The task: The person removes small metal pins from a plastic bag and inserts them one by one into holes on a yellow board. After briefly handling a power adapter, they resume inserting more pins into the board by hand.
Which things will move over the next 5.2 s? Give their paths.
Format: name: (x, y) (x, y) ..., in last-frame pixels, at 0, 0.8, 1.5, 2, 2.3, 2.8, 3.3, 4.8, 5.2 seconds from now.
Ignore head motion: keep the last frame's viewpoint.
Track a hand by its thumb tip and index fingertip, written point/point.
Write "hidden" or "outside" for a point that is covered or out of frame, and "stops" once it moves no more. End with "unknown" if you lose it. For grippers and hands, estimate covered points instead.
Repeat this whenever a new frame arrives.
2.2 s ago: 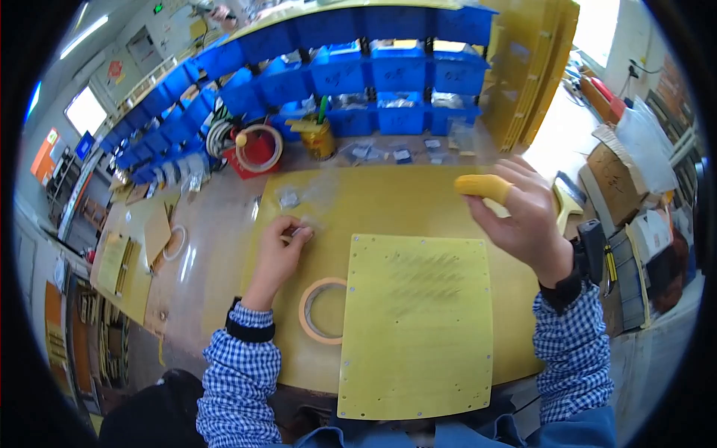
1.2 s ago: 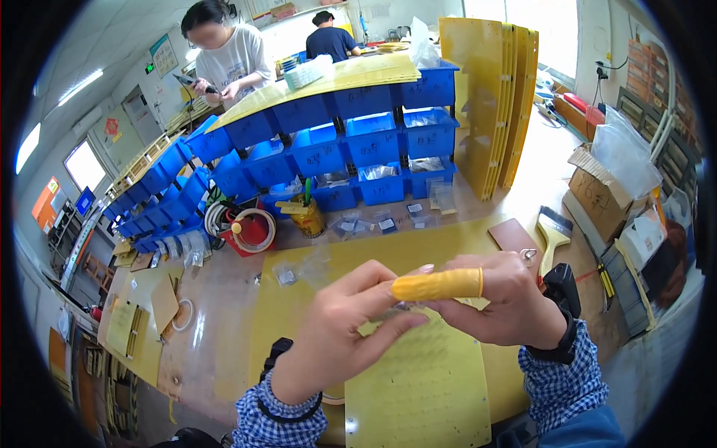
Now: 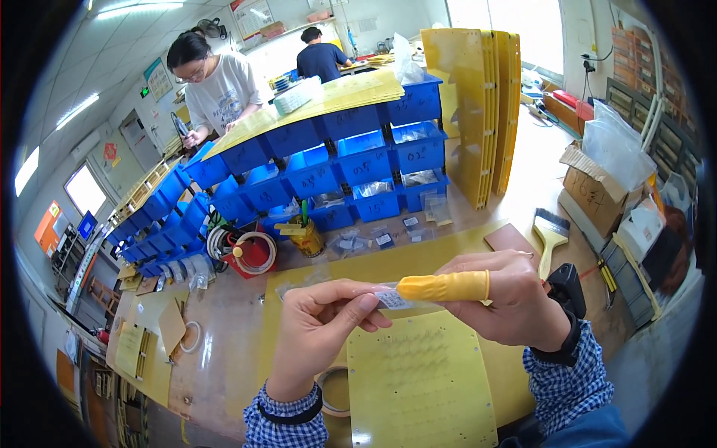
small clear plastic bag with white label: (390, 297) (402, 304) (398, 320) (308, 322) (315, 354) hidden hidden (316, 353) (316, 353)
thick bundle of metal pins: hidden hidden hidden (395, 321) (387, 333) hidden hidden (321, 418) hidden
left hand: (372, 299)/(383, 290) (396, 314)/(399, 304) (411, 338)/(417, 310) (303, 329)/(301, 325) (318, 355)/(314, 344) (369, 346)/(378, 333) (369, 339)/(375, 332) (319, 417)/(324, 413) (314, 409)/(312, 398)
right hand: (437, 301)/(415, 283) (434, 304)/(419, 290) (448, 298)/(425, 295) (431, 307)/(427, 312) (429, 319)/(417, 321) (412, 348)/(395, 333) (402, 342)/(390, 322) (433, 412)/(427, 409) (435, 398)/(424, 402)

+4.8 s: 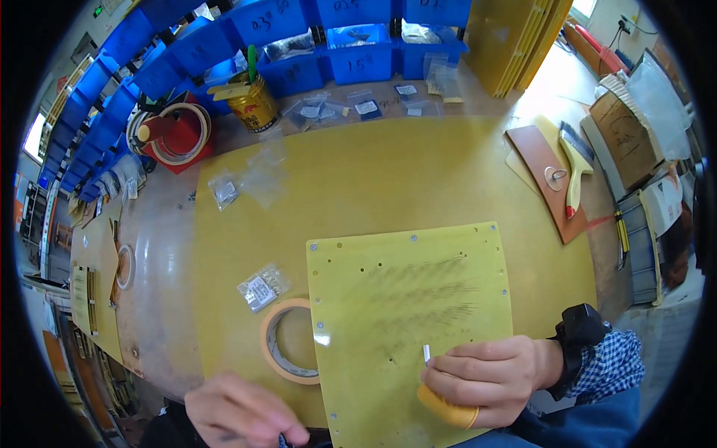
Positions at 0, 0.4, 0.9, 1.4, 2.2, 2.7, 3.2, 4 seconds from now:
thick bundle of metal pins: (282, 440) hidden hidden hidden hidden hidden hidden (364, 424)
thin bunch of metal pins: (427, 355) (419, 357) (409, 344) (409, 353) (414, 349) (416, 354) (413, 348) (403, 403)
left hand: (279, 439)/(284, 429) (268, 409)/(260, 400) (331, 409)/(348, 388) stops
right hand: (449, 396)/(438, 389) (458, 381)/(440, 384) (446, 388)/(435, 375) (446, 396)/(434, 375) (448, 392)/(437, 380) (450, 395)/(442, 381) (445, 392)/(432, 382) (448, 426)/(424, 424)

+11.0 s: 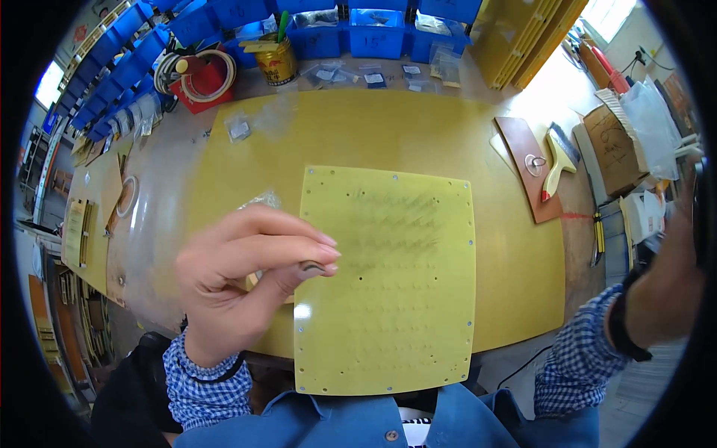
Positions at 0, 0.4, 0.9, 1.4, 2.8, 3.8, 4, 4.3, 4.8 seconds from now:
thick bundle of metal pins: (311, 267) (340, 253) (351, 250) (330, 292) (303, 293) (320, 279) (322, 279) (317, 278) (324, 280)
thin bunch of metal pins: hidden hidden hidden (384, 293) (384, 295) (390, 276) (397, 282) (382, 300) (380, 287)
left hand: (308, 254)/(322, 243) (334, 263)/(353, 244) (341, 254)/(366, 236) (337, 290)/(332, 281) (298, 282)/(309, 257) (307, 278)/(312, 249) (307, 278)/(313, 250) (305, 279)/(312, 249) (301, 281)/(315, 256)

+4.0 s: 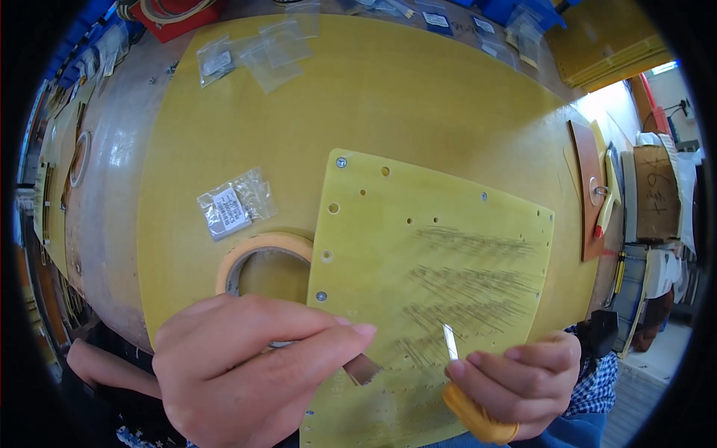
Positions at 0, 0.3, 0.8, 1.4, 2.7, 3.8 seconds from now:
thin bunch of metal pins: (450, 343) (430, 368) (434, 358) (435, 359) (453, 329) (457, 355)
right hand: (472, 392)/(467, 392) (461, 402)/(454, 401) (469, 406)/(452, 399) (466, 412)/(455, 405) (467, 376)/(465, 380) (477, 399)/(469, 396)

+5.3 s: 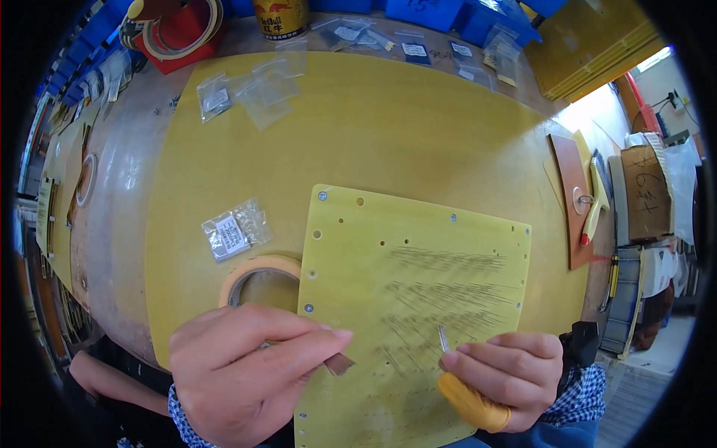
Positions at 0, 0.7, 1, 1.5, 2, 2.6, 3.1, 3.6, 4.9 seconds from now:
thin bunch of metal pins: (444, 340) (437, 349) (438, 350) (441, 357) (449, 343) (443, 357) (445, 345) (428, 361) (440, 351)
left hand: (320, 348)/(335, 330) (322, 351)/(332, 335) (325, 352)/(333, 335) (327, 353)/(336, 335) (330, 353)/(339, 335) (333, 356)/(341, 335) (329, 357)/(337, 335) (331, 357)/(338, 336) (325, 352)/(341, 336)
right hand: (459, 382)/(450, 386) (452, 386)/(448, 394) (454, 392)/(453, 393) (458, 395)/(451, 392) (456, 384)/(453, 387) (449, 395)/(448, 399) (456, 389)/(453, 393) (447, 399)/(439, 404) (459, 392)/(450, 395)

